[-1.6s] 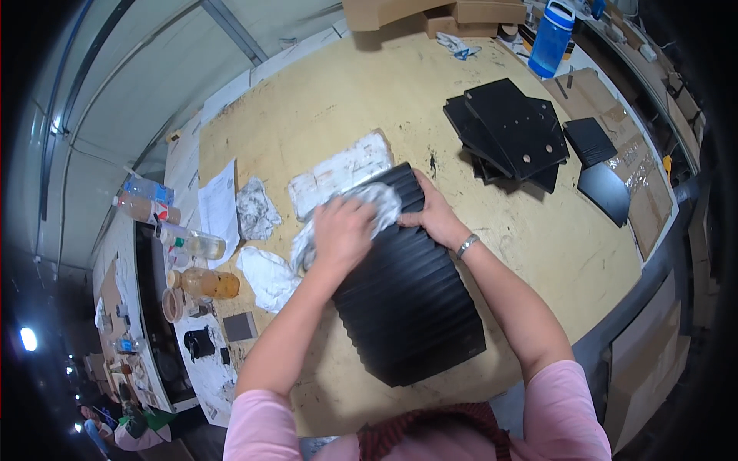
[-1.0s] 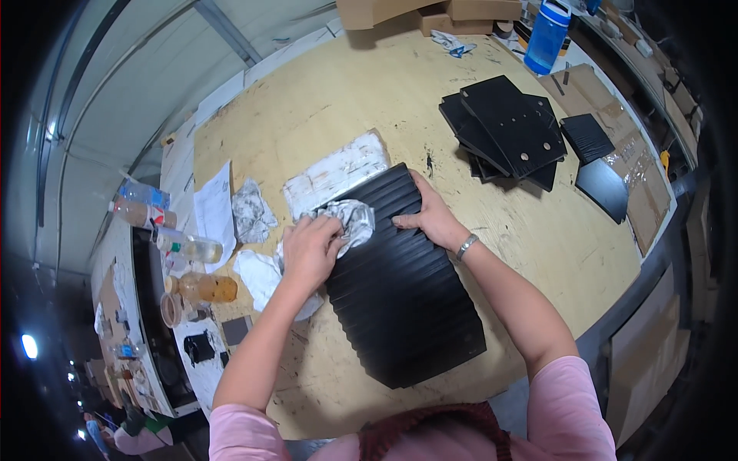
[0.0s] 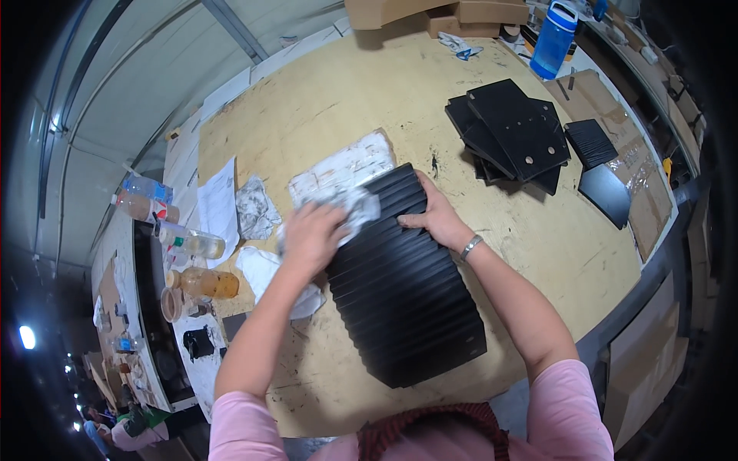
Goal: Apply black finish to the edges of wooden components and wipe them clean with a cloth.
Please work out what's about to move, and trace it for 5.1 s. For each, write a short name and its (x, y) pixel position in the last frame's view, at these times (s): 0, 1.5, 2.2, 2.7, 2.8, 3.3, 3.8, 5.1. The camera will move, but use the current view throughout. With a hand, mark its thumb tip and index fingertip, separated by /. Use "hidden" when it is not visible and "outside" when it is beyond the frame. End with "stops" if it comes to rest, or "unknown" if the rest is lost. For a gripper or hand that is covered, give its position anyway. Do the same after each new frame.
stained grey-white rag: (337, 221) (321, 233) (317, 226) (315, 230) (332, 214) (318, 252) (364, 249) (251, 242)
left hand: (358, 227)/(350, 219) (342, 247)/(335, 243) (363, 231)/(358, 223) (350, 239)/(346, 232) (362, 229)/(358, 222) (324, 259)/(317, 252) (378, 265)/(378, 253) (245, 265)/(235, 265)
right hand: (401, 220)/(412, 175) (400, 219)/(412, 175) (403, 217)/(414, 171) (402, 217)/(414, 169) (399, 217)/(410, 171) (429, 234)/(447, 182) (446, 345)/(462, 281) (447, 339)/(461, 278)

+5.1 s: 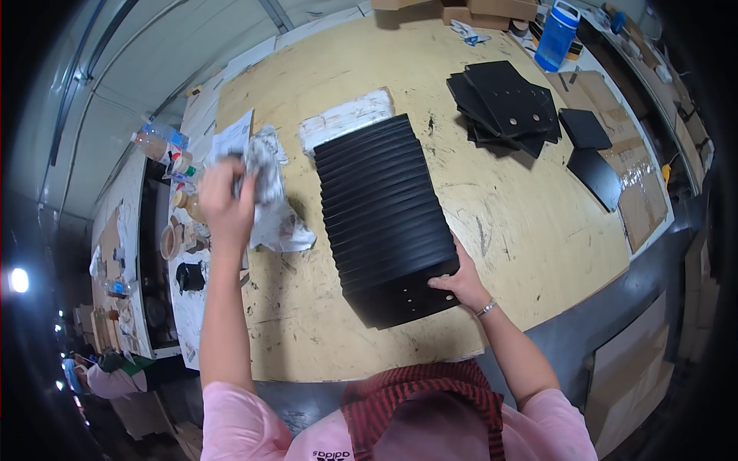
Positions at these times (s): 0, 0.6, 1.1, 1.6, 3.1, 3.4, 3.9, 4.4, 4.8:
stack of black wooden panels: (384, 221) (386, 222) (389, 222) (383, 222) (390, 215) (389, 216) (380, 220) (391, 228) (404, 226)
stained grey-white rag: (256, 179) (280, 135) stops
left hand: (250, 176)/(242, 172) (315, 206)/(323, 197) (362, 201)/(317, 190) (375, 288)/(347, 258) (345, 212)/(323, 204) (349, 189)/(321, 189) (396, 278)/(355, 259) (412, 263)/(362, 247) (368, 230)/(342, 221)
right hand: (427, 283)/(446, 227) (427, 169)/(428, 151) (426, 172)/(417, 168) (464, 229)/(451, 208) (427, 149)/(418, 156) (413, 153)/(411, 155) (474, 197)/(456, 183) (466, 193)/(457, 189) (443, 175)/(433, 172)

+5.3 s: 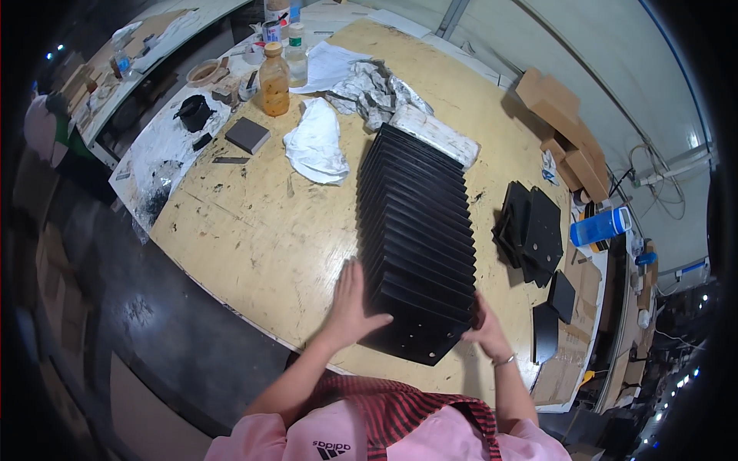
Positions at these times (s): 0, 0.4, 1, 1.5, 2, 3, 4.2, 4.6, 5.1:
small folded sandpaper piece: (202, 142) (202, 142) (202, 142) (207, 149) (196, 131) (361, 279) (388, 279) (378, 316) (371, 276)
left hand: (386, 311)/(354, 257) (400, 319)/(367, 261) (361, 293)/(348, 248) (200, 147)/(200, 143) (198, 142)/(198, 135) (353, 285)/(363, 272) (370, 298)/(385, 284) (368, 319)/(381, 305) (366, 292)/(371, 275)
right hand: (457, 333)/(471, 284) (450, 334)/(460, 302) (405, 300)/(436, 270) (418, 305)/(454, 279) (411, 300)/(445, 273) (377, 353)/(407, 306) (412, 286)/(441, 262) stops

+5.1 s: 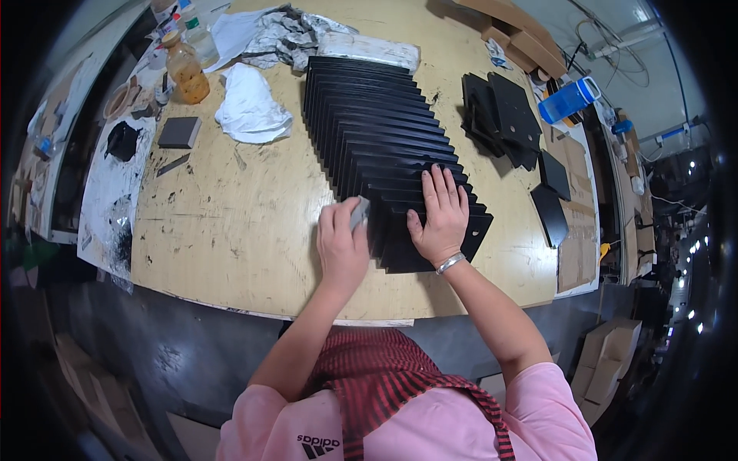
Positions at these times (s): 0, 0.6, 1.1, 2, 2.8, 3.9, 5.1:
small folded sandpaper piece: (359, 212) (364, 238) (369, 268) (348, 217) (351, 168) (347, 142) (331, 178)
left hand: (360, 231)/(358, 211) (367, 246)/(366, 230) (367, 267)/(365, 252) (344, 227)/(350, 208) (344, 188)/(350, 169) (336, 165)/(346, 147) (336, 172)/(326, 161)

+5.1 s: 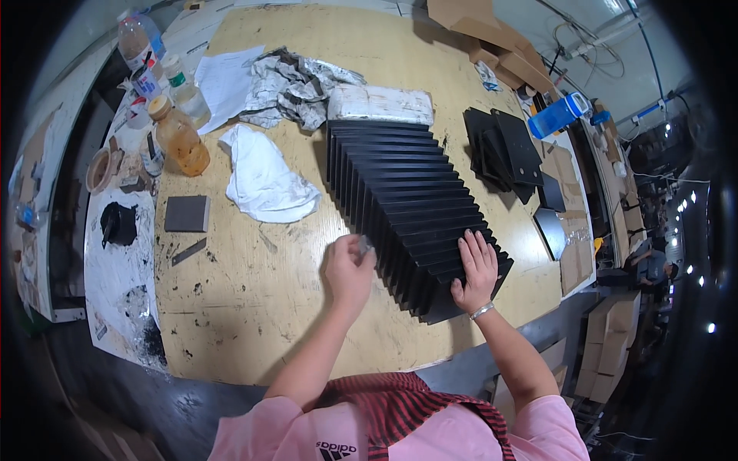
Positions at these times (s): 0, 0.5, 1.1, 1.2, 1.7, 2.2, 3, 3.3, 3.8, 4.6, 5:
small folded sandpaper piece: (364, 245) (356, 188) (345, 221) (336, 198) (335, 152) (329, 145) (319, 143) (318, 144) (317, 140) (324, 170) (308, 165)
left hand: (368, 239)/(356, 229) (362, 198)/(350, 188) (349, 217)/(339, 207) (344, 199)/(335, 190) (344, 162)/(333, 151) (320, 159)/(325, 142) (318, 156)/(330, 140) (318, 157)/(328, 143) (316, 156)/(328, 141) (314, 176)/(322, 165) (300, 162)/(300, 150)

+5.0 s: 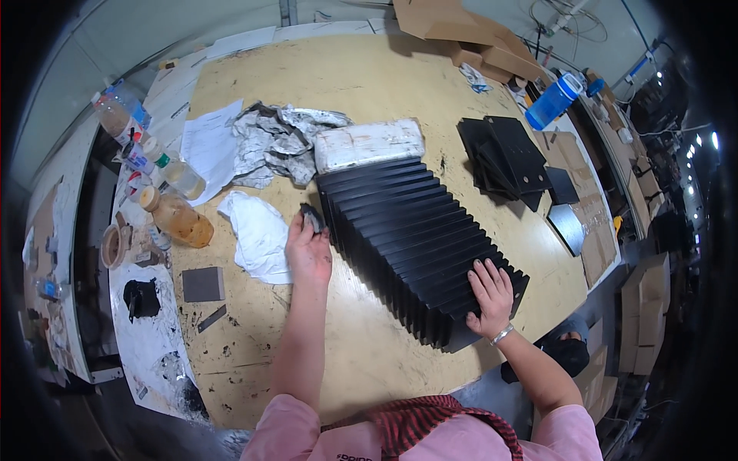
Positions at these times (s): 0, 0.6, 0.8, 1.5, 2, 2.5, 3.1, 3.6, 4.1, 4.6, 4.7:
small folded sandpaper piece: (311, 219) (321, 221) (316, 198) (329, 205) (344, 253) (349, 245) (360, 283) (357, 268) (371, 277) (376, 267) (384, 288)
left hand: (303, 219)/(301, 205) (315, 223)/(320, 204) (313, 214)/(317, 197) (325, 220)/(329, 201) (338, 259)/(343, 246) (345, 261)/(350, 248) (358, 289)/(363, 278) (352, 285)/(358, 274) (369, 289)/(373, 280) (377, 282)/(380, 270) (381, 300)/(384, 287)

